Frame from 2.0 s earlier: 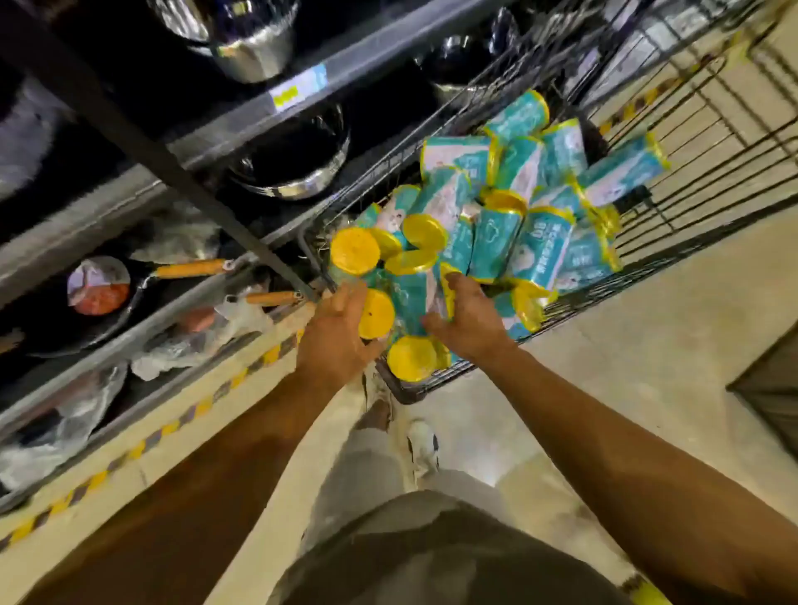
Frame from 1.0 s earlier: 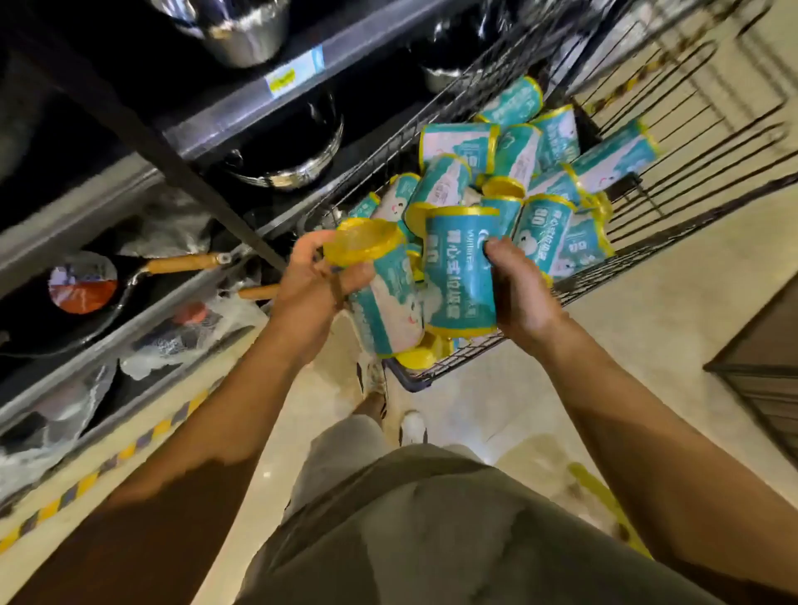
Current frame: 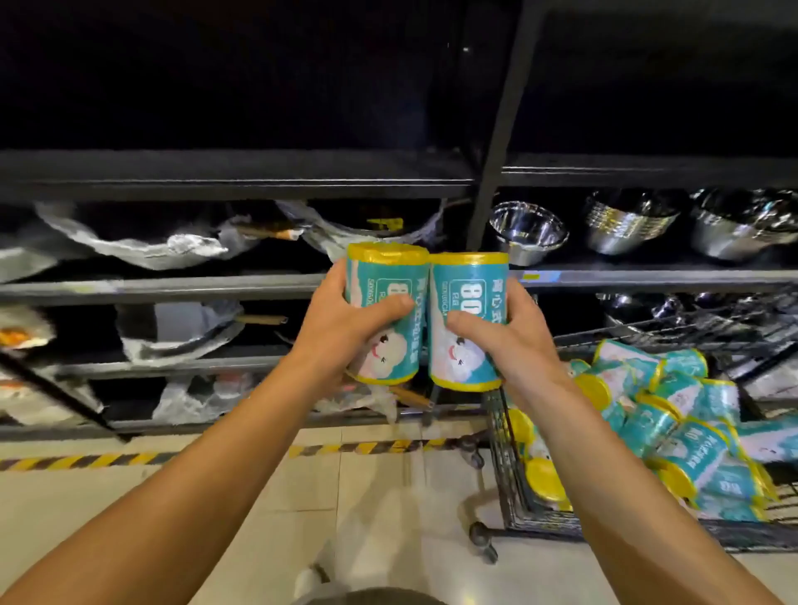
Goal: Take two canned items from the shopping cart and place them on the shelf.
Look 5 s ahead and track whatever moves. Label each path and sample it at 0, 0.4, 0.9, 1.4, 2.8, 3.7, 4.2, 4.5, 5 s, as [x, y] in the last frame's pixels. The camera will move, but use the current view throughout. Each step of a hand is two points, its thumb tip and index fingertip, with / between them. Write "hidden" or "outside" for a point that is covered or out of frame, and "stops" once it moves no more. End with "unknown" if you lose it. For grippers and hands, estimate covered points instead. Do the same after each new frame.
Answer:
teal can with yellow ends: [387, 312] [263, 192] [283, 126] [339, 120] [391, 101] [402, 88] [401, 102] stops
teal can with yellow ends: [468, 321] [377, 189] [395, 127] [404, 131] [441, 95] [434, 86] [433, 104] stops
left hand: [413, 306]/[386, 274] [261, 169]/[252, 150] [287, 106]/[272, 90] [347, 111]/[328, 96] [396, 100]/[381, 82] [396, 103]/[377, 83] [364, 179]/[363, 152] [369, 258]/[376, 238] [454, 374]/[463, 344]
right hand: [449, 322]/[463, 287] [348, 187]/[387, 149] [377, 133]/[404, 91] [388, 132]/[421, 91] [430, 100]/[459, 80] [427, 105]/[460, 88] [389, 177]/[407, 155] [392, 270]/[418, 250] [497, 425]/[536, 409]

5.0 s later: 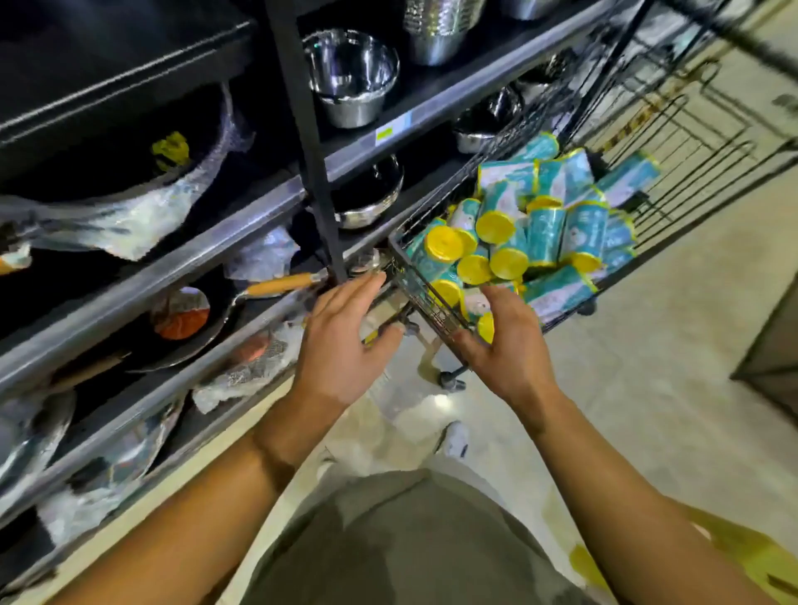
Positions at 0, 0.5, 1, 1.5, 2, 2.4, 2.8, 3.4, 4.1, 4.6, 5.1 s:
teal can with yellow ends: [438, 251] [438, 251] [441, 248] [439, 242] [459, 211] [464, 217] [430, 246] [253, 330] outside outside outside
teal can with yellow ends: [489, 328] [489, 328] [487, 333] [491, 270] [519, 216] [537, 214] [516, 246] [338, 279] [41, 132] outside [102, 4]
left hand: [396, 322]/[380, 276] [472, 294]/[444, 263] [458, 267]/[428, 237] [461, 250]/[434, 226] [470, 163]/[469, 178] [479, 145]/[485, 178] [413, 187]/[457, 210] [282, 343]/[244, 300] outside outside outside
right hand: [457, 334]/[481, 292] [517, 339]/[513, 295] [496, 355]/[481, 309] [500, 263]/[504, 248] [547, 167]/[521, 186] [557, 184]/[539, 191] [536, 216]/[519, 218] [310, 282]/[301, 212] outside outside outside

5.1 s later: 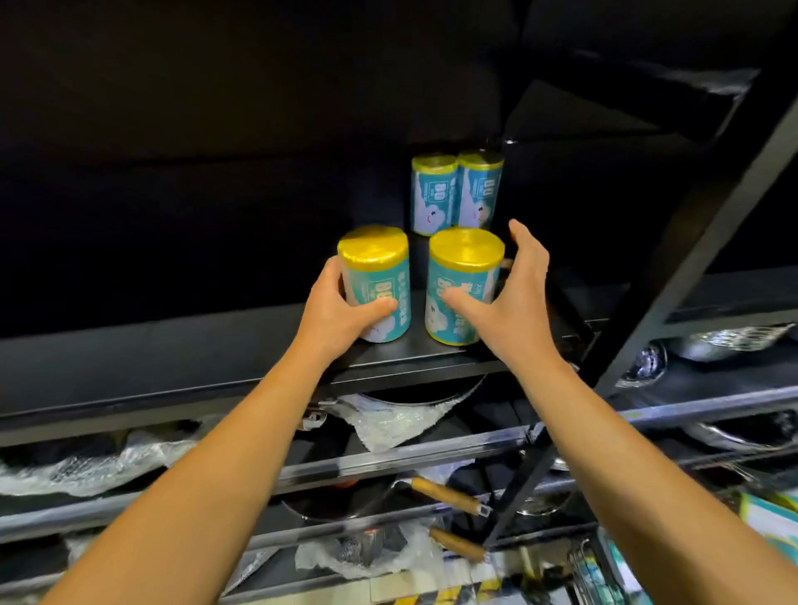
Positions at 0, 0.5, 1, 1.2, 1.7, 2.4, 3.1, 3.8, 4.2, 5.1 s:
teal can with yellow ends: [375, 283] [393, 265] [421, 236] [435, 226] [445, 215] stops
teal can with yellow ends: [461, 286] [472, 265] [496, 215] [496, 211] [495, 211] [493, 218] stops
teal can with yellow ends: [707, 569] [707, 569] [707, 569] [707, 569] [707, 569] [707, 569] [707, 569] [707, 569] [707, 569] [740, 573]
teal can with yellow ends: [781, 582] [781, 582] [781, 582] [781, 582] [781, 582] [781, 582] [781, 582] [781, 582] [781, 582] outside
left hand: [393, 305]/[367, 270] [409, 289]/[383, 267] [433, 257]/[403, 221] [446, 245]/[417, 214] [458, 234]/[429, 204] [436, 319]/[415, 279] outside/[464, 577] outside outside/[747, 570] [732, 571]/[723, 549]
right hand: [444, 296]/[504, 229] [452, 286]/[485, 242] [482, 229]/[514, 202] [488, 226]/[521, 193] [480, 226]/[513, 196] [474, 317]/[497, 275] outside outside outside outside

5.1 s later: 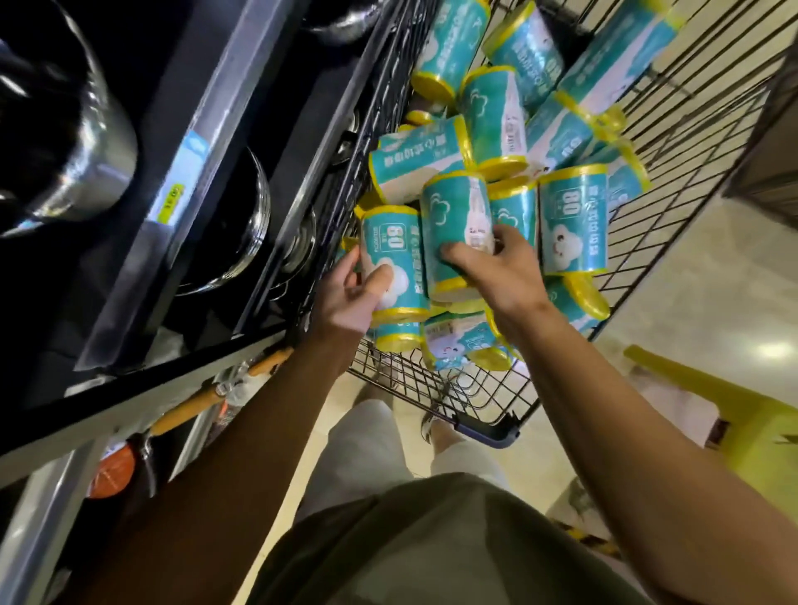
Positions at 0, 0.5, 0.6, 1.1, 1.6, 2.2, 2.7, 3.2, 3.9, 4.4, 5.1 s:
teal can with yellow ends: [394, 262] [397, 387] [408, 443] outside outside hidden hidden hidden hidden hidden hidden
teal can with yellow ends: [458, 234] [493, 330] [508, 376] outside outside hidden hidden hidden hidden hidden hidden
left hand: [386, 270]/[374, 246] [419, 407]/[382, 342] [435, 475]/[381, 393] outside outside unknown
right hand: [438, 252]/[468, 236] [478, 387]/[522, 309] [492, 440]/[529, 337] outside unknown

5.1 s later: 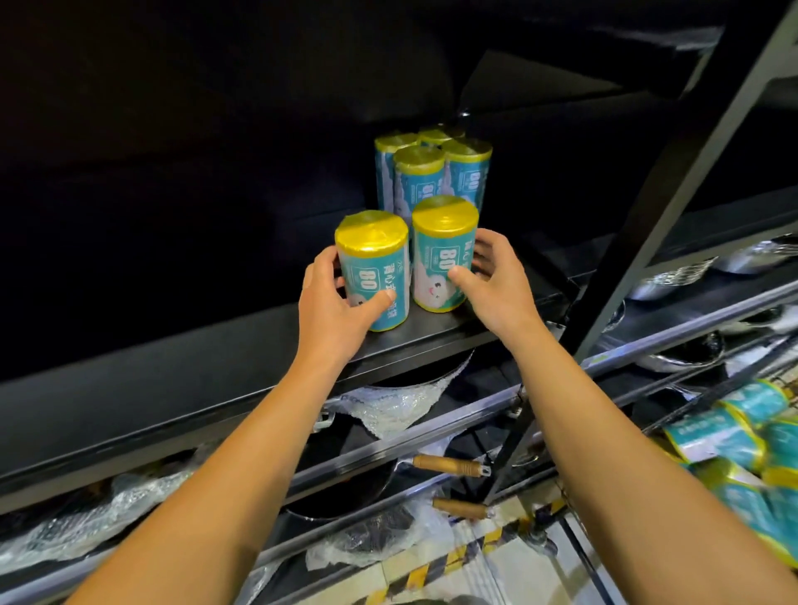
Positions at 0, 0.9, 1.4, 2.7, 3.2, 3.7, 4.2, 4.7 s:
teal can with yellow ends: [374, 271] [447, 216] [452, 210] hidden hidden hidden hidden hidden
teal can with yellow ends: [443, 253] [492, 202] [495, 199] hidden hidden hidden hidden hidden
teal can with yellow ends: hidden hidden hidden [757, 527] [757, 527] [740, 528] [759, 522] outside
left hand: [387, 293]/[347, 249] [459, 239]/[410, 205] [455, 240]/[400, 203] outside/[765, 576] outside [774, 528]/[713, 526] [777, 532]/[759, 518] outside
right hand: [448, 273]/[466, 237] [476, 220]/[509, 203] [478, 229]/[519, 202] outside outside outside outside outside

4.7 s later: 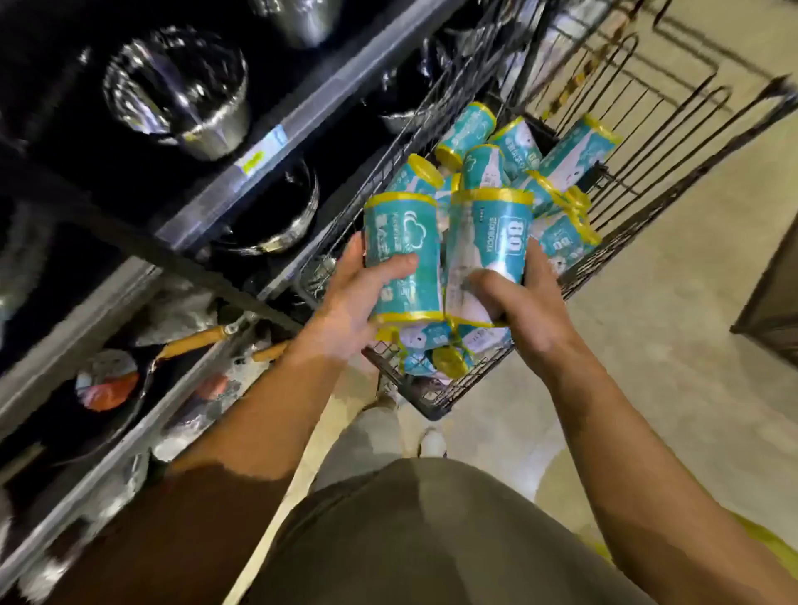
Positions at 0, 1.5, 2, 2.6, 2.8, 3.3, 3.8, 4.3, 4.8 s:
teal can with yellow ends: [404, 257] outside outside outside outside outside outside hidden hidden
teal can with yellow ends: [489, 256] outside outside outside outside outside outside hidden hidden
left hand: [419, 269]/[403, 239] outside outside outside outside outside [299, 353]/[277, 307] [407, 288]/[391, 257] [420, 277]/[394, 276]
right hand: [469, 281]/[482, 241] outside outside outside outside outside [367, 357]/[398, 310] [492, 314]/[532, 288] [472, 309]/[507, 289]

